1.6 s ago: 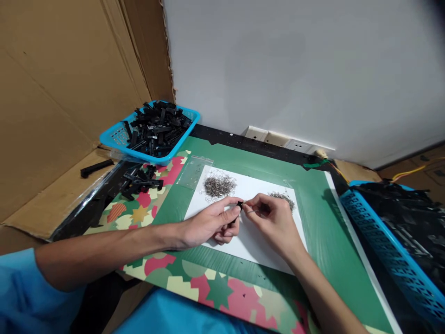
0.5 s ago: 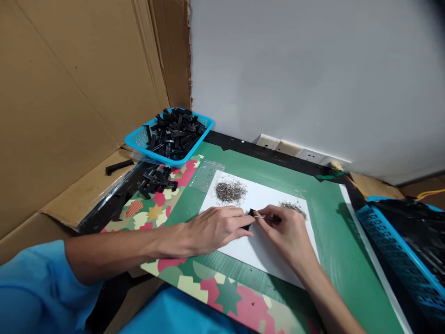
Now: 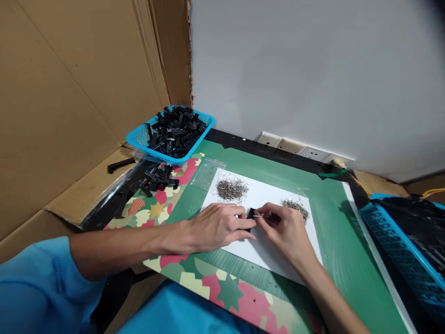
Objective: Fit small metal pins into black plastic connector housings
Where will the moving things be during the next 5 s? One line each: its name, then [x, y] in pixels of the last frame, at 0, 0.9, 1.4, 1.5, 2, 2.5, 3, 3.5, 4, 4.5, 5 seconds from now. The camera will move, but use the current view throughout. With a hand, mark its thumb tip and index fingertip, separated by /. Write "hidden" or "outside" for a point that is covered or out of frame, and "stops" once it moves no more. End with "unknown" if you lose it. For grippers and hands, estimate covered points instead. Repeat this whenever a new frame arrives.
black plastic connector housing: [249, 217] [250, 216] [251, 215] [251, 215] [252, 214] [252, 214] [251, 214] [249, 204] [250, 196] [248, 189] [249, 193]
thin metal pick tool: [259, 215] [256, 217] [258, 213] [258, 212] [260, 207] [262, 209] [262, 209] [320, 190] [295, 205] [286, 203] [289, 205]
left hand: [252, 237]/[253, 228] [252, 235]/[255, 228] [253, 235]/[256, 227] [253, 232]/[257, 225] [253, 228]/[259, 222] [252, 230]/[257, 228] [251, 227]/[261, 220] [251, 214]/[257, 205] [251, 207]/[258, 205] [247, 201]/[248, 204] [249, 204]/[250, 207]
right hand: [261, 216]/[257, 219] [261, 216]/[259, 222] [280, 206]/[269, 201] [287, 201]/[274, 194] [267, 199]/[269, 204] [265, 200]/[268, 205] [263, 200]/[266, 206] [308, 190]/[299, 189] [293, 205]/[287, 207] [289, 207]/[283, 209] [291, 204]/[287, 207]

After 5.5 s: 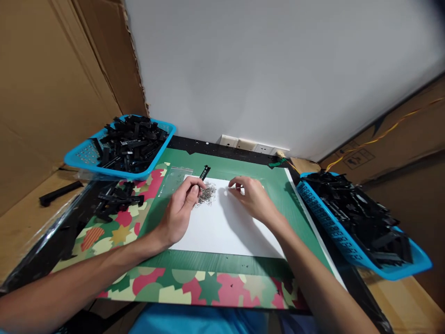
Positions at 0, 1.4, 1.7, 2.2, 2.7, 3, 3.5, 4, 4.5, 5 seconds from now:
black plastic connector housing: [203, 174] [210, 184] [209, 184] [211, 185] [211, 184] [213, 185] [214, 189] [214, 189] [217, 194] [216, 202]
thin metal pick tool: [235, 188] [221, 197] [220, 198] [223, 202] [227, 207] [230, 210] [222, 220] [218, 222] [227, 214] [228, 212]
left hand: [198, 186]/[204, 189] [211, 196]/[213, 201] [210, 195]/[210, 202] [210, 198]/[211, 204] [204, 195]/[207, 189] [204, 195]/[206, 196] [203, 200]/[205, 196] [202, 201]/[204, 197] [207, 196]/[205, 197] [211, 204]/[214, 198]
right hand: [235, 186]/[231, 187] [217, 197]/[214, 198] [217, 197]/[214, 197] [216, 198]/[215, 200] [223, 198]/[220, 202] [223, 197]/[220, 201] [221, 203]/[213, 209] [220, 203]/[211, 208] [221, 202]/[213, 200] [225, 200]/[220, 202]

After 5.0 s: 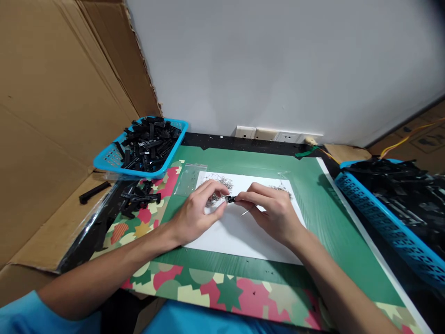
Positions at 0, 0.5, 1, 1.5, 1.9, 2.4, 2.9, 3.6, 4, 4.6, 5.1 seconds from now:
black plastic connector housing: [231, 199] [234, 205] [233, 208] [232, 209] [234, 206] [236, 199] hidden hidden hidden hidden hidden
thin metal pick tool: [246, 212] [239, 202] [238, 191] [238, 194] [243, 190] [352, 188] outside [262, 178] [259, 179] [253, 187] [263, 184]
left hand: [226, 202]/[229, 196] [228, 211]/[230, 204] [227, 213]/[228, 210] [228, 213]/[229, 212] [227, 210]/[228, 205] [225, 202]/[227, 190] [225, 206]/[231, 197] [208, 185]/[217, 186] [213, 190]/[219, 190] [165, 145]/[171, 143] [154, 148]/[150, 145]
right hand: [242, 198]/[236, 200] [244, 202]/[234, 204] [235, 192]/[232, 201] [234, 196]/[234, 209] [240, 192]/[237, 202] [251, 198]/[249, 201] outside [265, 181]/[264, 180] [259, 184]/[257, 185] [256, 185]/[253, 185] [269, 186]/[263, 183]

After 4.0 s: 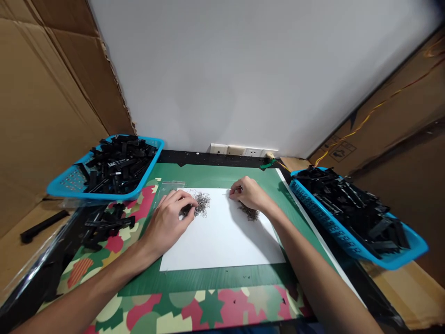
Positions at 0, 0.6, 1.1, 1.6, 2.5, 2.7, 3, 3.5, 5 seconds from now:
black plastic connector housing: hidden hidden hidden hidden [208, 205] [208, 206] [209, 205] [206, 225] [205, 227]
thin metal pick tool: [233, 192] [228, 199] [236, 196] [233, 198] [235, 199] [231, 201] [228, 205] [224, 212] [223, 220]
left hand: [191, 207]/[198, 206] [142, 166]/[147, 163] [127, 168]/[122, 165] [146, 155]/[140, 155] [207, 210]/[207, 205] [207, 211]/[205, 205] [209, 210]/[211, 202] [204, 204]/[210, 214] [206, 207]/[209, 212]
right hand: [233, 196]/[232, 197] [230, 198]/[228, 198] [241, 197]/[235, 195] [234, 198]/[230, 194] [227, 200]/[225, 192] [224, 203]/[223, 194] [221, 207]/[221, 200] [220, 211]/[219, 211] [218, 214]/[217, 216]

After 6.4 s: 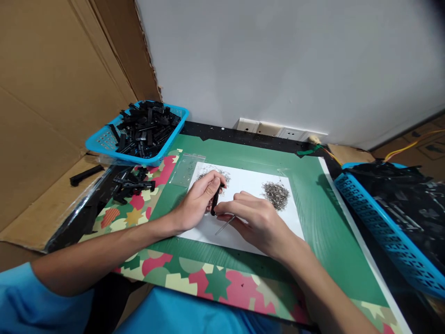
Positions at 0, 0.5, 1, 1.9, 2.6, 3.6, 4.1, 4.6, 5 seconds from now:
black plastic connector housing: [215, 199] [215, 199] [216, 203] [215, 198] [217, 182] [231, 188] [233, 196] [234, 206] [235, 205]
thin metal pick tool: [224, 225] [227, 223] [227, 226] [217, 227] [231, 201] [239, 192] [250, 187] [241, 202] [238, 197]
left hand: [222, 178]/[225, 187] [220, 177]/[225, 186] [222, 180]/[226, 189] [220, 179]/[224, 189] [208, 167]/[213, 171] [228, 191]/[228, 194] [234, 201]/[233, 205] [237, 211]/[237, 216] [236, 210]/[236, 216]
right hand: [228, 211]/[214, 213] [225, 213]/[216, 214] [226, 217]/[216, 219] [227, 212]/[214, 218] [230, 199]/[224, 189] [240, 193]/[233, 181] [246, 185]/[244, 193] [244, 203]/[248, 213] [242, 200]/[250, 214]

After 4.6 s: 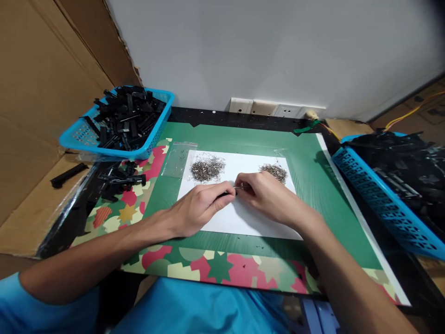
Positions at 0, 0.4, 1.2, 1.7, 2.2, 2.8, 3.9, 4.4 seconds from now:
thin metal pick tool: [238, 187] [234, 183] [248, 175] [239, 182] [238, 182] [238, 182] [239, 188] [245, 184]
left hand: [233, 196]/[234, 201] [232, 196]/[233, 202] [232, 193]/[226, 197] [230, 194]/[224, 195] [229, 194]/[224, 195] [226, 198]/[225, 197] stops
right hand: [241, 188]/[245, 197] [238, 185]/[247, 198] [248, 178]/[241, 182] [240, 182]/[232, 183] [240, 184]/[236, 190] [243, 185]/[247, 196] [245, 187]/[249, 198] [250, 185]/[247, 191]

